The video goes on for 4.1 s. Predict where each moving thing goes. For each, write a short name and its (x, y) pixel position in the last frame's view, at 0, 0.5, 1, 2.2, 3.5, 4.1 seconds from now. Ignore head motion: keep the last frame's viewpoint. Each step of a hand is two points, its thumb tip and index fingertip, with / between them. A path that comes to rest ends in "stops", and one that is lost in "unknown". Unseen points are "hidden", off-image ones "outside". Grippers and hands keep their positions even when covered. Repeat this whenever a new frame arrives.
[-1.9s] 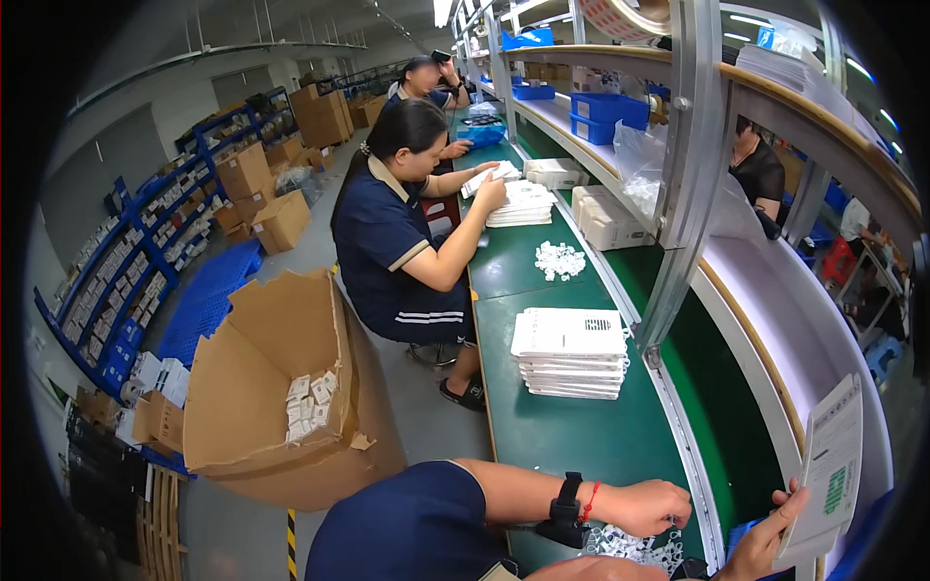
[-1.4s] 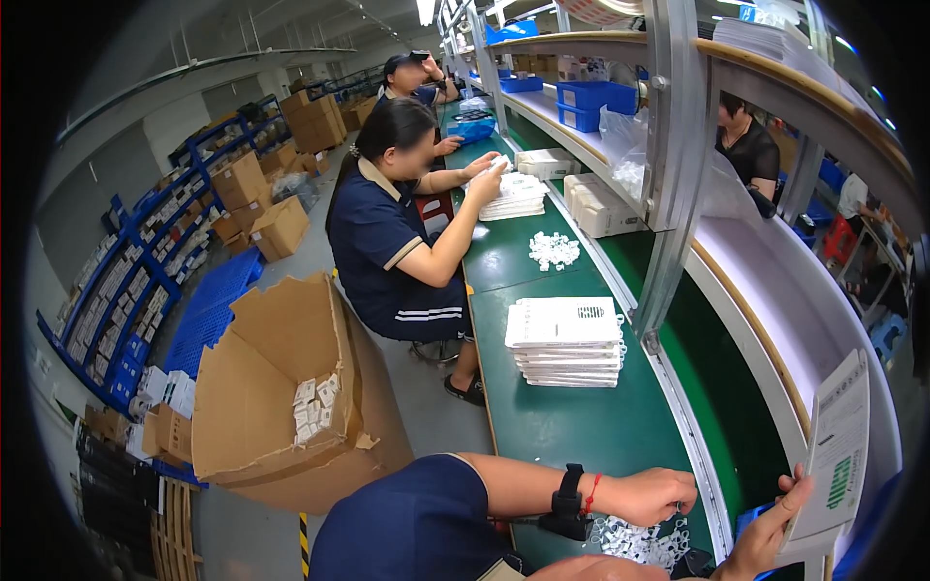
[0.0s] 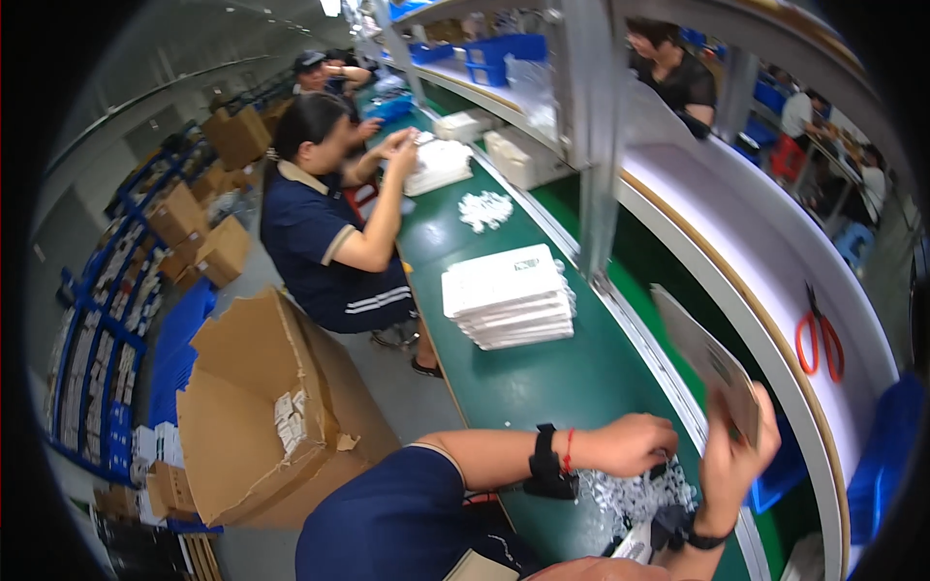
white battery packaging box: (708, 363) (692, 367) (685, 364) (776, 400) (763, 426) (680, 548)
left hand: (658, 461)/(664, 454) (661, 466)/(669, 463) (660, 464)/(667, 459) (660, 460)/(665, 454) (650, 451)/(655, 447) (678, 512)/(701, 508)
right hand: (714, 403)/(721, 380) (701, 378)/(702, 382) (698, 374)/(707, 384) (808, 417)/(807, 404) (787, 429)/(791, 404) (711, 540)/(717, 528)

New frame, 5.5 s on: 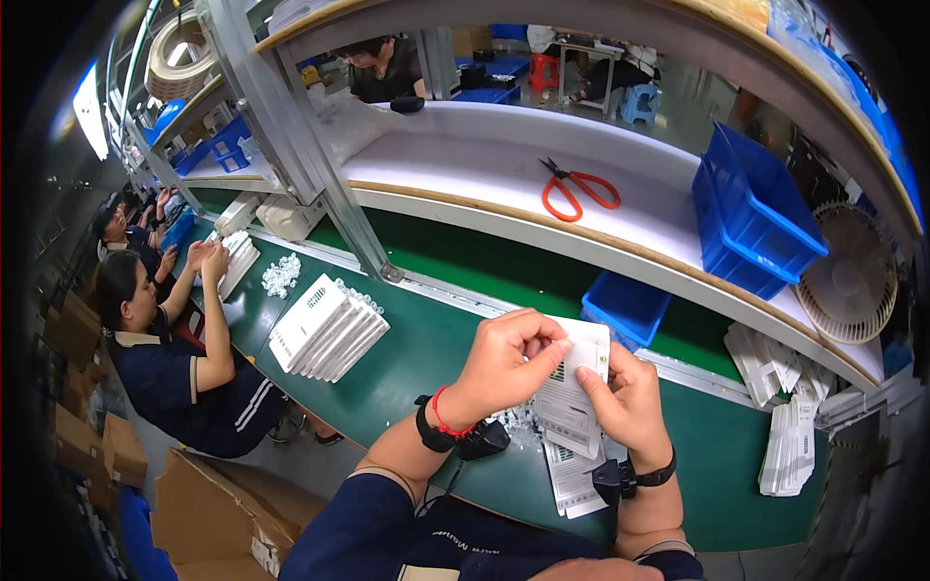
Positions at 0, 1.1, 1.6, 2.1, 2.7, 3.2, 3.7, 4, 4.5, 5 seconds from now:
white battery packaging box: (573, 389) (561, 404) (595, 412) (584, 390) (555, 374) (550, 383) (587, 342) (594, 358) (613, 371) (576, 332)
left hand: (563, 345)/(562, 342) (567, 360)/(569, 359) (594, 411)/(592, 391) (589, 382)/(585, 364) (520, 375)/(592, 335) (494, 424)/(597, 348) (571, 350)/(574, 355) (580, 363)/(582, 365) (577, 393)/(563, 394) (581, 384)/(567, 280)
right hand: (583, 369)/(579, 347) (582, 406)/(581, 364) (611, 388)/(635, 386) (665, 367)/(666, 358) (584, 385)/(574, 368) (575, 408)/(565, 404) (600, 385)/(602, 400) (601, 376)/(600, 377) (666, 363)/(639, 350) (583, 347)/(583, 331)

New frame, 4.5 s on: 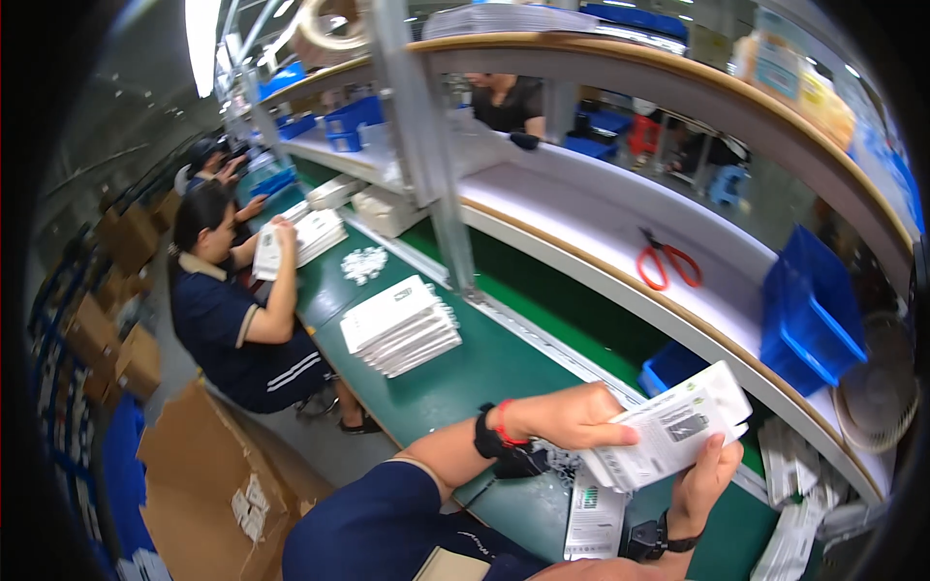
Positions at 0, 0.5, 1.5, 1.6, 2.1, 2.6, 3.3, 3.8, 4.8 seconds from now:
white battery packaging box: (668, 431) (653, 390) (639, 405) (645, 396) (644, 390) (632, 386) (400, 298) (382, 306) (382, 306)
white battery packaging box: (594, 520) (594, 520) (594, 520) (594, 520) (594, 520) (594, 520) (594, 520) (600, 510) (636, 418)
left hand: (634, 442)/(620, 442) (635, 439)/(653, 341) (614, 426)/(655, 354) (616, 424)/(656, 354) (618, 421)/(645, 348) (611, 416)/(631, 337) (420, 318)/(401, 277) (570, 409)/(578, 401) (640, 390)/(644, 373)
right hand: (716, 434)/(695, 419) (648, 404)/(652, 390) (653, 408)/(660, 397) (664, 402)/(670, 394) (667, 407)/(676, 385) (650, 413)/(673, 373) (610, 480)/(631, 449) (592, 500)/(636, 460) (657, 396)/(658, 392)

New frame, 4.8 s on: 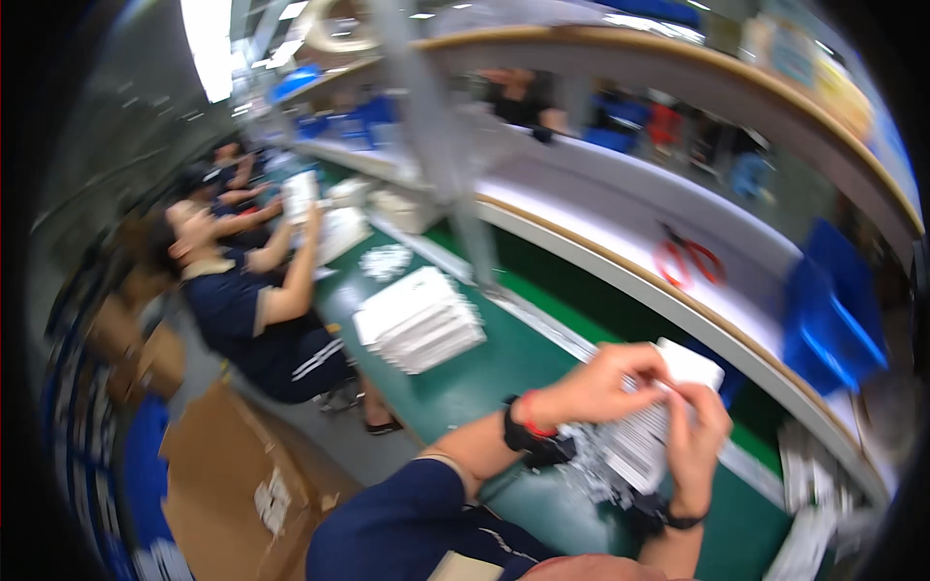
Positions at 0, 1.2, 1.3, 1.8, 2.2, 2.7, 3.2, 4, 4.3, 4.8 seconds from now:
white battery packaging box: (654, 421) (671, 417) (671, 417) (670, 420) (659, 422) (672, 430) (652, 444) (637, 443) (640, 450) (644, 429)
small white plastic hang hook: (658, 385) hidden hidden hidden hidden hidden hidden (656, 405) stops
left hand: (659, 392)/(664, 374) (261, 216)/(262, 230) (262, 216)/(262, 230) (265, 207)/(267, 217) (409, 286)/(380, 285) (305, 220)/(274, 173) (600, 458)/(613, 436) (654, 431)/(643, 409) (650, 428)/(643, 416) (638, 384)/(636, 383)
right hand: (676, 398)/(678, 393) (693, 402)/(696, 395) (693, 402)/(696, 395) (692, 403)/(698, 396) (685, 404)/(691, 397) (703, 407)/(699, 408) (679, 421)/(680, 413) (671, 414)/(674, 405) (669, 421)/(669, 412) (660, 411)/(668, 387)

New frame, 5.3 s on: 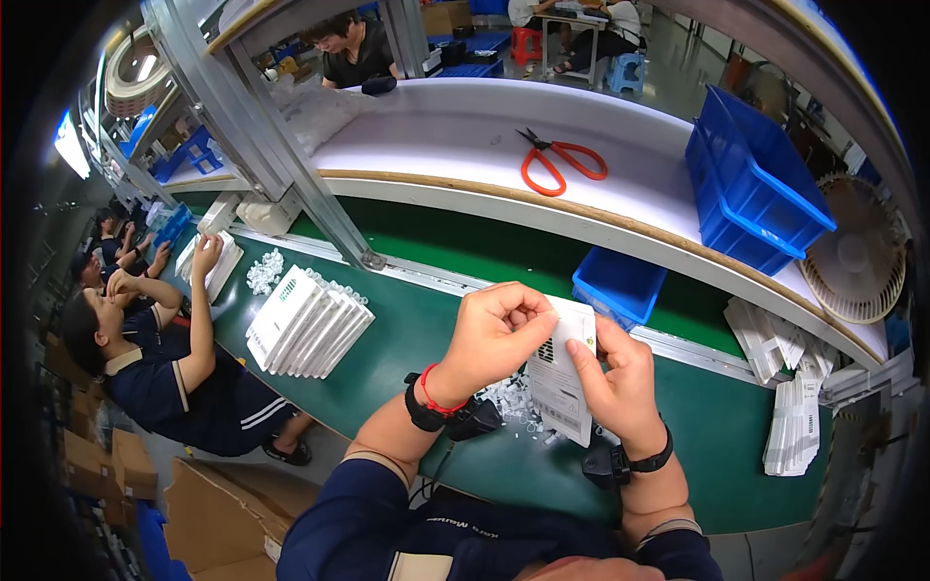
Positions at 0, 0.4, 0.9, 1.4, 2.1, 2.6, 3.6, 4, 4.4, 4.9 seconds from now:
white battery packaging box: (561, 369) (571, 384) (576, 376) (572, 378) (583, 398) (567, 377) (518, 354) (543, 321) (543, 292) (547, 292)
left hand: (550, 319)/(548, 319) (565, 324)/(563, 320) (576, 321)/(574, 324) (571, 333)/(567, 334) (599, 370)/(579, 321) (584, 367)/(556, 344) (472, 385)/(571, 305) (519, 297)/(551, 310) (574, 343)/(514, 236) (564, 340)/(531, 247)
right hand: (572, 347)/(570, 320) (578, 354)/(576, 317) (590, 345)/(589, 307) (578, 363)/(580, 325) (618, 370)/(630, 354) (625, 333)/(622, 324) (531, 401)/(539, 388) (555, 358)/(543, 355) (544, 346)/(558, 355) (580, 333)/(583, 271)

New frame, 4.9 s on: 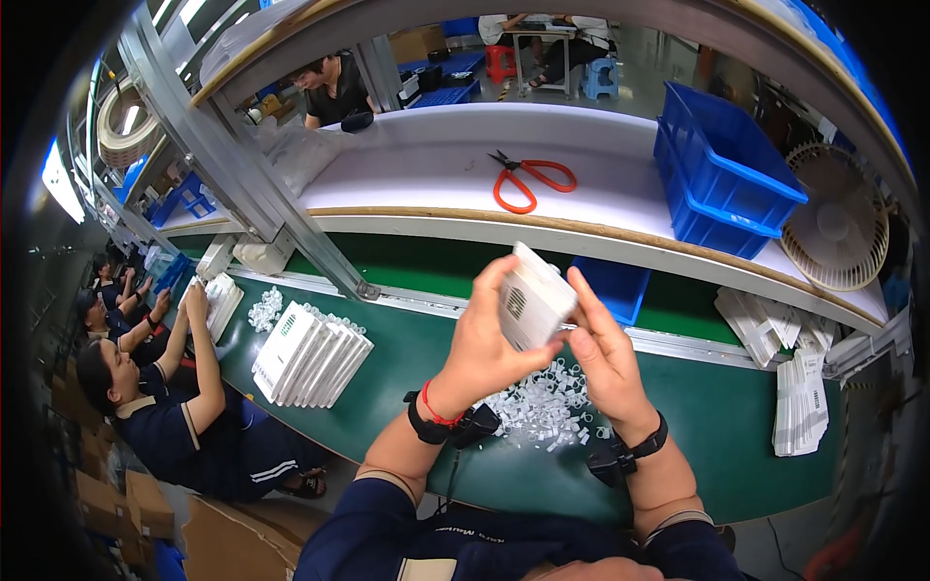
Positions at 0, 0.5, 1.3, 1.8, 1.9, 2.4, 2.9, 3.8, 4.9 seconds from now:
white battery packaging box: (533, 301) (538, 325) (554, 324) (537, 309) (543, 306) (286, 295) (283, 331) (295, 318) (180, 522)
stack of white packaging boxes: (312, 357) (312, 357) (312, 357) (312, 357) (312, 357) (312, 357) (312, 357) (311, 346) (203, 525)
left hand: (555, 344)/(512, 258) (548, 360)/(533, 261) (545, 362)/(543, 279) (553, 342)/(516, 264) (555, 342)/(518, 264) (305, 320)/(265, 284) (253, 376)/(242, 372) (296, 378)/(315, 365) (215, 556)/(216, 537)
right hand: (567, 335)/(565, 276) (570, 331)/(564, 289) (587, 320)/(587, 314) (549, 334)/(567, 284) (557, 333)/(577, 270) (580, 323)/(580, 298) (589, 324)/(585, 310) (584, 324)/(583, 323) (569, 320)/(566, 321)

